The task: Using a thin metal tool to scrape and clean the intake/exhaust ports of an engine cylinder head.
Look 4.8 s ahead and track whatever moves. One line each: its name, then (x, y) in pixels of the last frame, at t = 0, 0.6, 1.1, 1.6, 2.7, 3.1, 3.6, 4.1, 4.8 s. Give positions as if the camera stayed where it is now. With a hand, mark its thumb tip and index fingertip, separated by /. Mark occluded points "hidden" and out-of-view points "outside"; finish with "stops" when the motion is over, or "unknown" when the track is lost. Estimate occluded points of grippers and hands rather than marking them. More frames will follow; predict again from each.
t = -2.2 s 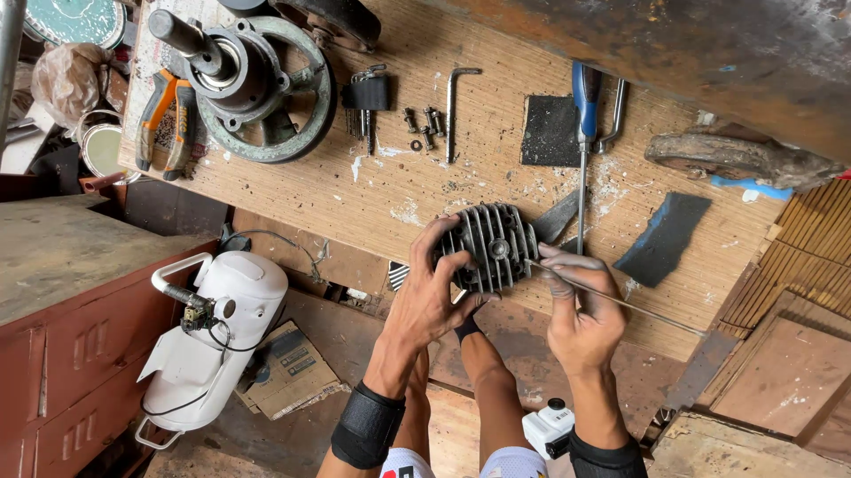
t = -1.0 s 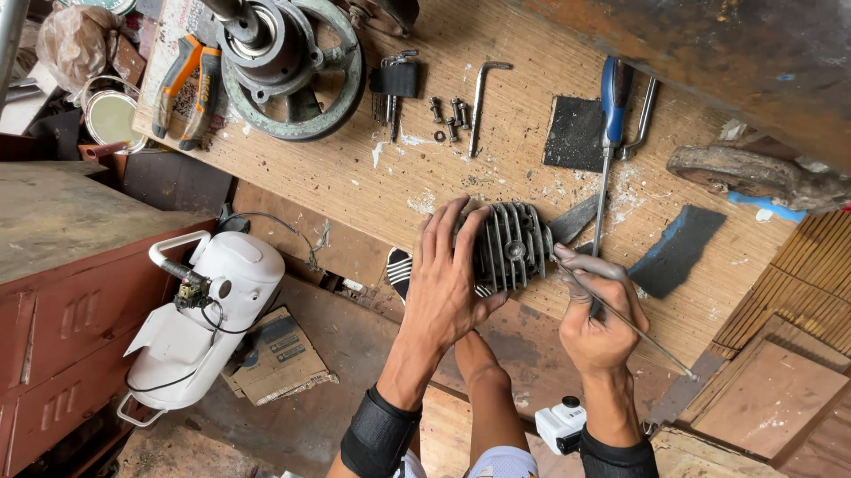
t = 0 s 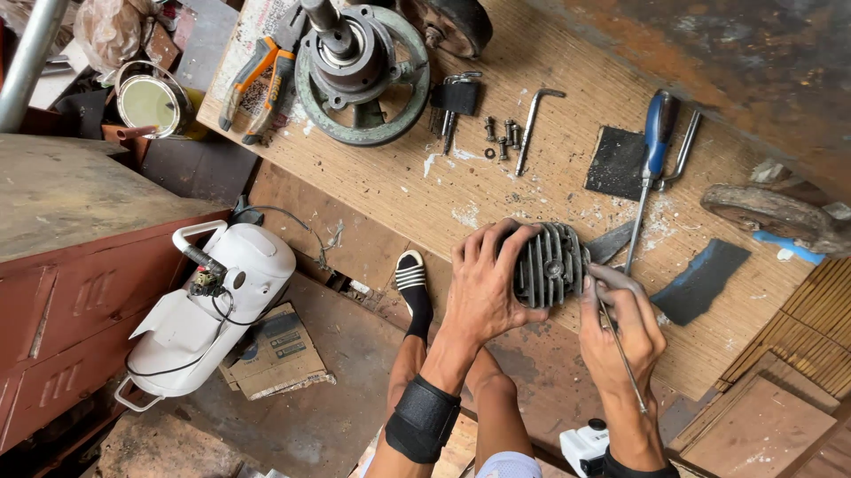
thin metal rod tool: (617, 340) (623, 332) (620, 331) (619, 312) (611, 322) (612, 324) (608, 339) (609, 338) (610, 330)
right hand: (590, 282)/(597, 290) (592, 276)/(603, 286) (589, 277)/(602, 291) (585, 265)/(597, 274) (587, 268)/(596, 275) (589, 274)/(598, 281) (593, 288)/(600, 298) (592, 284)/(599, 290) (588, 277)/(599, 281)

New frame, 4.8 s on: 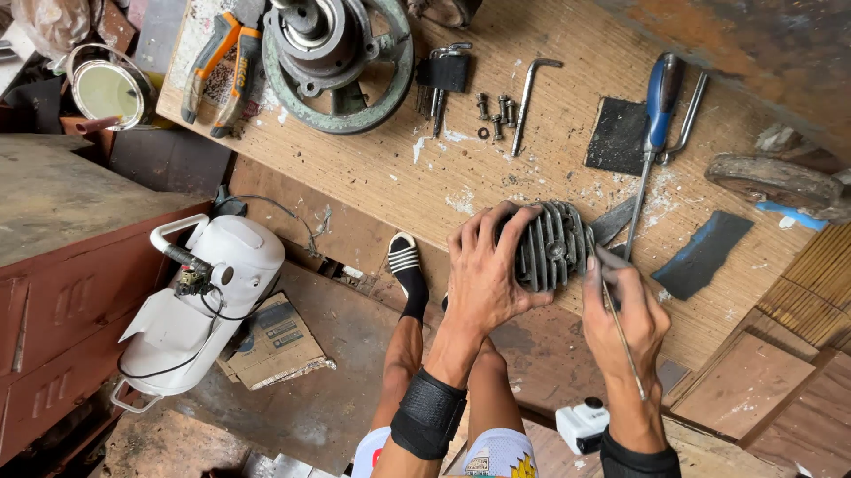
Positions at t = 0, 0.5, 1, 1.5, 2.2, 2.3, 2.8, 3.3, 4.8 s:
thin metal rod tool: (616, 317) (630, 318) (633, 329) (638, 276) (625, 222) (621, 219) (634, 209) (634, 211) (666, 261)
right hand: (592, 264)/(603, 267) (598, 257)/(609, 266) (598, 273)/(609, 276) (608, 261)/(609, 253) (613, 247)/(589, 223) (614, 245)/(587, 221) (629, 243)/(599, 218) (631, 246)/(596, 220) (615, 240)/(612, 234)

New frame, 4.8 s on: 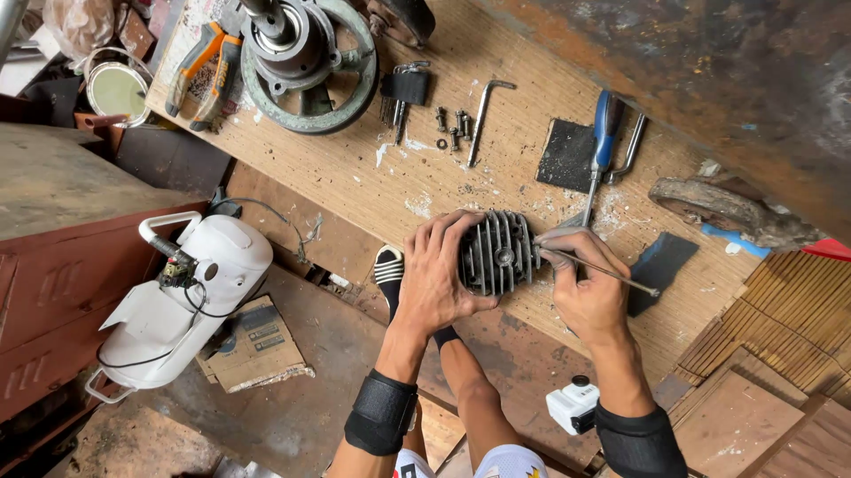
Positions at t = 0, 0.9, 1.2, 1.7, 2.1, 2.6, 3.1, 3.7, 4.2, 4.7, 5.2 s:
finned metal cylinder head: (495, 252) (488, 252) (476, 252) (481, 246) (480, 246) (476, 247) (491, 255) (516, 271) (471, 237) (485, 240) (485, 241)
thin metal rod tool: (596, 268) (589, 272) (564, 264) (548, 241) (545, 237) (545, 234) (598, 277) (648, 266) (592, 325) (602, 301) (602, 300)
left hand: (493, 302)/(476, 215) (492, 299)/(449, 210) (499, 296)/(457, 212) (502, 292)/(467, 215) (507, 290)/(465, 214) (501, 289)/(466, 212) (494, 301)/(471, 217) (522, 298)/(498, 241) (469, 243)/(458, 221) (488, 245)/(467, 244) (487, 244)/(465, 240)
right hand: (551, 247)/(547, 241) (531, 245)/(535, 239) (516, 240)/(514, 236) (526, 230)/(514, 223) (525, 229)/(512, 222) (517, 227)/(504, 223) (536, 241)/(547, 236) (571, 254)/(571, 247) (547, 282)/(551, 273) (542, 259)/(545, 259) (545, 262)/(549, 265)

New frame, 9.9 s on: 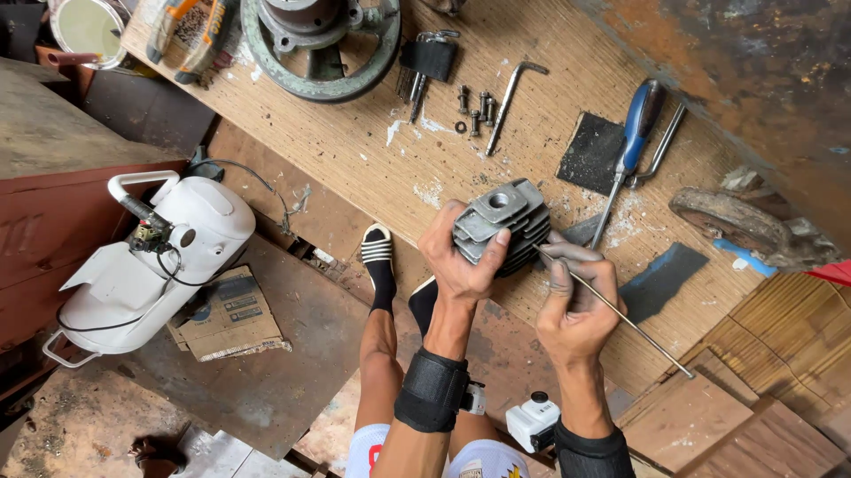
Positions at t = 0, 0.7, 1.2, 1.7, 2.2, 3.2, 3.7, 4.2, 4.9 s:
thin metal rod tool: (613, 309) (600, 318) (591, 321) (571, 344) (556, 341) (585, 330) (571, 322) (574, 339) (553, 350)
left hand: (504, 230)/(478, 221) (505, 232)/(479, 223) (505, 228)/(477, 221) (482, 223)/(474, 222) (473, 221)/(473, 219) (464, 216)/(471, 223) (467, 217)/(474, 224) (466, 217)/(475, 223) (441, 222)/(471, 223)
right hand: (558, 260)/(564, 263) (548, 264)/(556, 269) (542, 258)/(546, 254) (532, 274)/(534, 267) (524, 273)/(525, 274) (531, 268)/(540, 274) (533, 274)/(541, 282) (530, 276)/(536, 282) (506, 290)/(508, 290)

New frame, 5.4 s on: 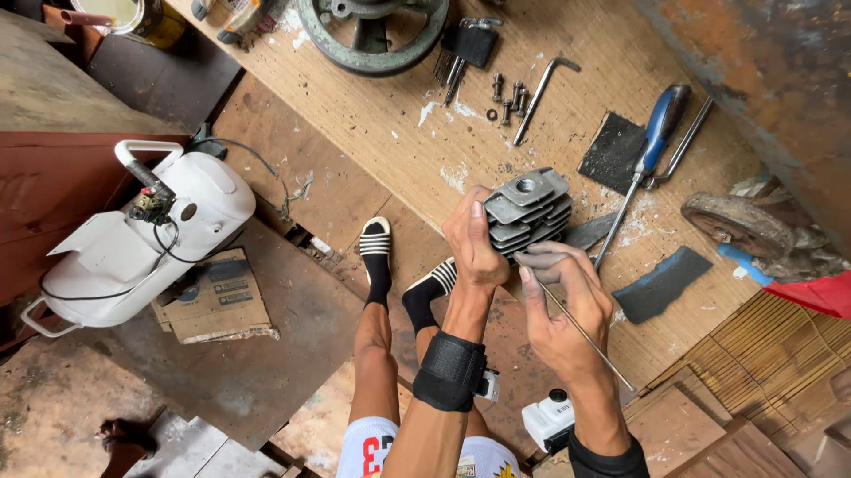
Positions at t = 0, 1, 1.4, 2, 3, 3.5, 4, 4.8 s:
thin metal rod tool: (576, 325) (581, 317) (584, 323) (606, 320) (586, 324) (592, 324) (600, 326) (569, 335)
right hand: (527, 269)/(533, 269) (526, 266)/(535, 271) (532, 269)/(542, 274) (545, 279)/(562, 285) (533, 276)/(545, 283) (543, 268)/(552, 270) (551, 267)/(563, 279) (535, 283)/(549, 292)

